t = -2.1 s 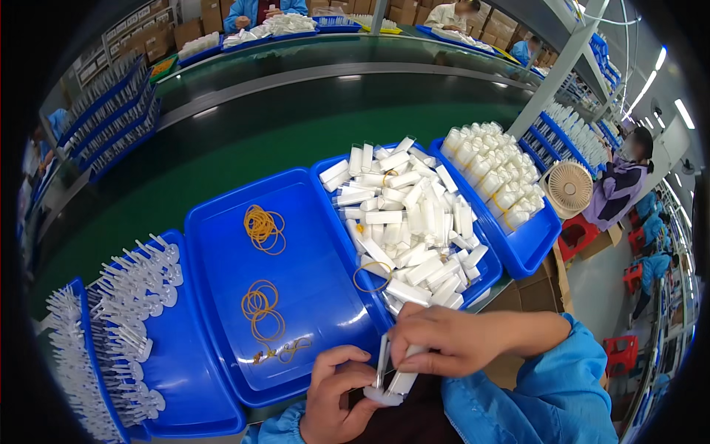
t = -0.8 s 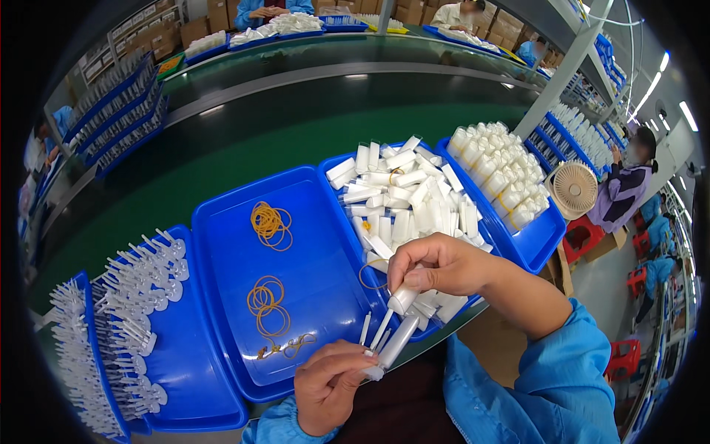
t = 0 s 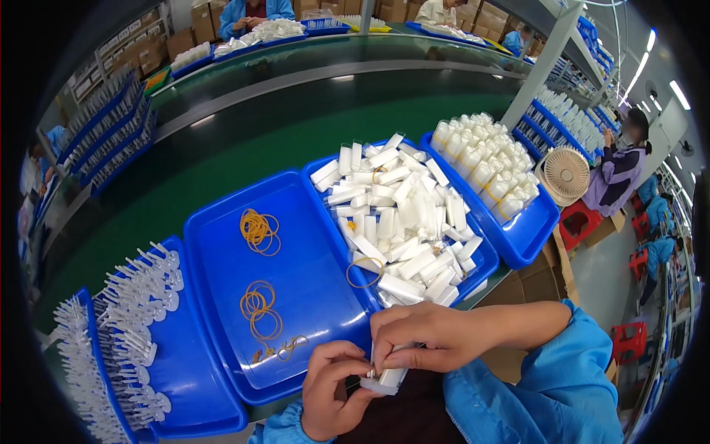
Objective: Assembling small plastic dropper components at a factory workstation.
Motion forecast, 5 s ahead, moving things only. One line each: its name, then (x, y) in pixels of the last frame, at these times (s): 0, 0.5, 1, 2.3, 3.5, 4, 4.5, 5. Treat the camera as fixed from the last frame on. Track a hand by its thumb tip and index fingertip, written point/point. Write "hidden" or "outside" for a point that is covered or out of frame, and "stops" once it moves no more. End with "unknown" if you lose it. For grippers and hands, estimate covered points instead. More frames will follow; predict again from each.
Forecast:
white pronged plastic holder: (379, 384) (348, 368) (370, 359) (357, 359) (371, 373) (371, 408) (337, 382) (303, 366)
white tube in clear sleeve: (396, 372) (365, 339) (394, 341) (380, 334) (351, 343) (356, 378) hidden hidden
white tube in clear sleeve: (388, 370) (382, 351) (376, 333) (366, 327) (389, 344) hidden hidden hidden
white tube in clear sleeve: hidden (407, 198) (392, 287) hidden hidden hidden hidden hidden
white tube in clear sleeve: hidden hidden hidden hidden (377, 311) (383, 391) hidden hidden
yellow rubber band: (364, 272) (364, 272) (364, 272) (364, 272) (364, 272) (364, 272) (361, 306) (357, 350)
left hand: (385, 383)/(373, 370) (361, 377)/(345, 363) (375, 367)/(377, 361) (363, 366)/(350, 356) (366, 383)/(375, 380) (386, 419)/(297, 353) (375, 399)/(363, 378) (345, 365)/(322, 354)
right hand: (391, 369)/(384, 364) (409, 202)/(406, 191) (397, 290)/(379, 293) (371, 212)/(371, 175) (368, 296)/(368, 298) (381, 396)/(374, 385) (352, 284)/(341, 268) (355, 344)/(358, 336)

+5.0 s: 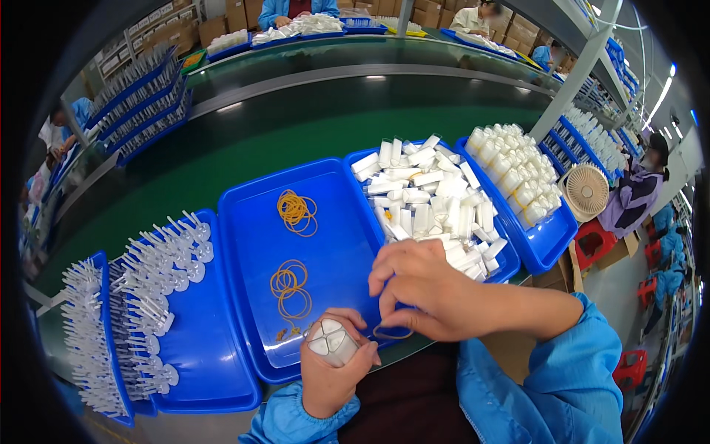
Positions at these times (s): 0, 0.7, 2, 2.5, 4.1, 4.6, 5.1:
white pronged plastic holder: (334, 344) (357, 344) (560, 190) hidden hidden hidden hidden
white pronged plastic holder: hidden hidden hidden (155, 366) (406, 347) (415, 353) (392, 348)
yellow rubber band: (393, 330) (383, 396) hidden hidden hidden hidden hidden
white tube in clear sleeve: hidden hidden hidden hidden (441, 291) (454, 316) (410, 322)
left hand: (376, 346)/(355, 334) (378, 348)/(310, 278) (175, 371)/(155, 362) (158, 369)/(149, 364) (409, 362)/(411, 353) (421, 373)/(420, 365) (393, 359)/(388, 343)
right hand: (390, 325)/(395, 315) outside (554, 184)/(559, 186) (474, 187)/(471, 171) (444, 288)/(438, 278) (454, 316)/(447, 307) (434, 257)/(433, 238)

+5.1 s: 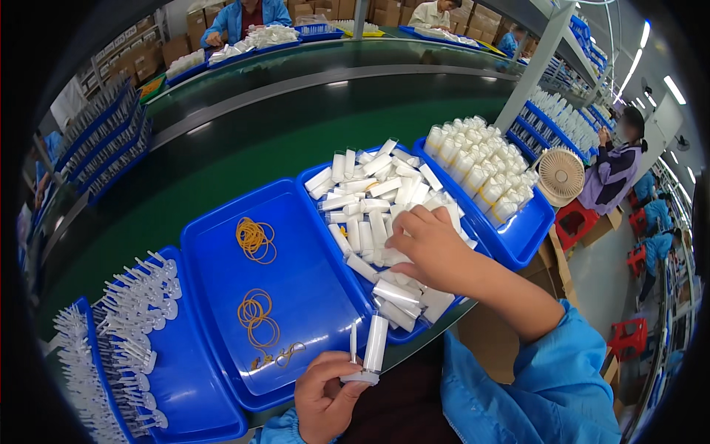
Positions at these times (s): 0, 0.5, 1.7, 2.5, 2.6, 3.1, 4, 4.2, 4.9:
white pronged plastic holder: (361, 371) (374, 367) (387, 399) (363, 408) (365, 410) (338, 375) (367, 383) (377, 391) (363, 382)
white tube in clear sleeve: (376, 343) (397, 345) (409, 391) (386, 374) (384, 372) (369, 360) (393, 365) (405, 374) hidden
white tube in clear sleeve: (395, 255) (387, 306) (401, 379) (369, 398) (369, 401) (354, 344) hidden hidden hidden
white tube in clear sleeve: hidden hidden hidden hidden hidden (377, 200) (390, 318) (390, 342) (372, 360)
left hand: (364, 381)/(356, 367) (375, 380)/(372, 368) (381, 416)/(390, 419) (362, 406)/(346, 394) (368, 412)/(353, 396) (344, 388)/(322, 367) (366, 391)/(370, 388) (375, 397)/(379, 401) (361, 381)/(347, 370)
right hand: (397, 272)/(394, 252) (398, 307)/(383, 293) (420, 382)/(401, 369) (385, 412)/(349, 397) (384, 415)/(341, 399) (375, 210)/(372, 194) (397, 343)/(381, 335) (410, 360)/(398, 349) (372, 371)/(341, 340)

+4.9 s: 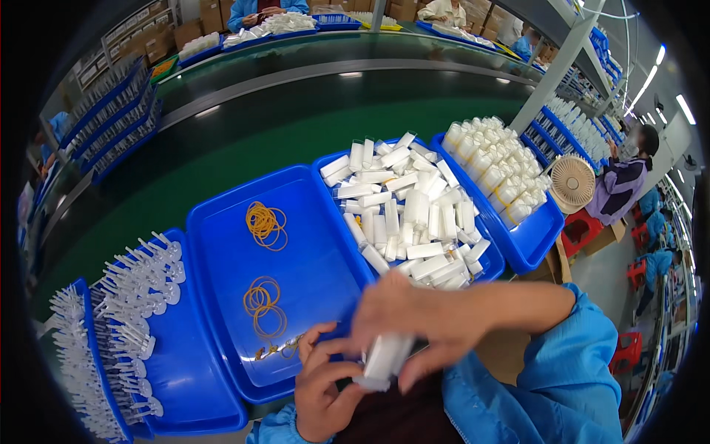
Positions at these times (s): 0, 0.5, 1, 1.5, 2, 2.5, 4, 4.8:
white pronged plastic holder: (374, 377) (350, 372) (374, 369) (370, 372) (378, 375) (353, 426) (269, 411) (329, 397)
white tube in clear sleeve: (384, 355) (369, 343) (391, 342) (393, 347) (397, 355) hidden hidden hidden
white tube in clear sleeve: hidden (379, 175) (380, 282) (387, 292) (386, 326) hidden hidden hidden
yellow rubber band: hidden hidden hidden hidden hidden hidden (296, 361) (341, 372)
left hand: (371, 377)/(358, 364) (354, 379)/(340, 368) (373, 375)/(370, 368) (370, 377)/(368, 372) (370, 386)/(377, 383) outside/(341, 361) (290, 436)/(288, 409) (348, 382)/(242, 349)
right hand: (387, 367)/(357, 333) (383, 185)/(375, 168) (375, 281)/(351, 254) (382, 287)/(374, 276) (376, 316)/(377, 311) (376, 441)/(353, 431) (297, 353)/(283, 346) (378, 382)/(328, 355)

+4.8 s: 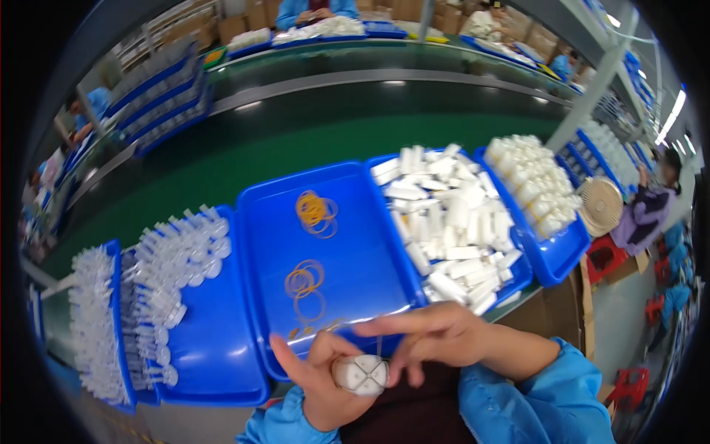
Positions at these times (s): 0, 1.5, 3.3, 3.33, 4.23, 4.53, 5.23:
white pronged plastic holder: (363, 375) (573, 192) hidden hidden hidden hidden hidden
white pronged plastic holder: hidden (181, 331) (358, 350) (364, 352) (429, 337) (426, 341) (388, 342)
white tube in clear sleeve: hidden hidden (420, 344) (422, 345) (463, 288) (459, 298) (399, 313)
left hand: (380, 365)/(289, 319) (186, 343)/(177, 338) (361, 367)/(356, 358) (367, 369)/(364, 362) (426, 357)/(430, 355) (424, 360)/(428, 356) (392, 348)/(379, 334)
right hand: (414, 361)/(371, 332) (571, 185)/(577, 181) (432, 368)/(407, 366) (433, 371)/(408, 369) (467, 273)/(455, 273) (460, 292)/(455, 287) (423, 215)/(416, 190)

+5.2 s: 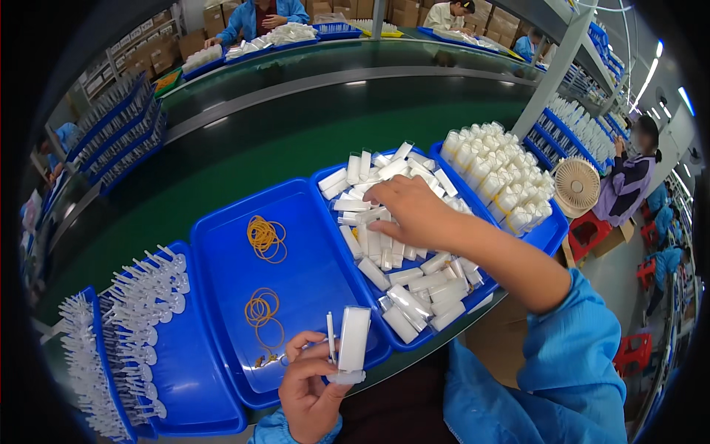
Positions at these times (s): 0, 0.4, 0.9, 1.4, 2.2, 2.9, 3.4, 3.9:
white pronged plastic holder: (345, 369) (352, 366) (372, 365) (381, 366) (332, 366) (342, 361) (356, 361) (361, 364)
white tube in clear sleeve: (354, 339) (369, 337) (397, 344) (406, 349) (354, 334) (361, 335) (378, 337) (382, 343)
white tube in clear sleeve: hidden (371, 230) (385, 302) (406, 309) (334, 337) (347, 333) (363, 336) hidden
white tube in clear sleeve: hidden hidden hidden hidden (346, 203) (352, 229) (358, 284) (369, 306)
left hand: (351, 373)/(333, 362) (354, 376)/(348, 368) (366, 375)/(370, 368) (379, 384)/(387, 378) (341, 374)/(335, 366) (345, 371)/(346, 364) (361, 371)/(359, 365) (366, 377)/(372, 369)
right hand: (378, 227)/(368, 202) (382, 240)/(366, 230) (394, 309)/(377, 293) (397, 321)/(397, 313) (335, 211)/(337, 187) (336, 225)/(328, 200) (344, 265)/(332, 263) (360, 300)/(363, 287)

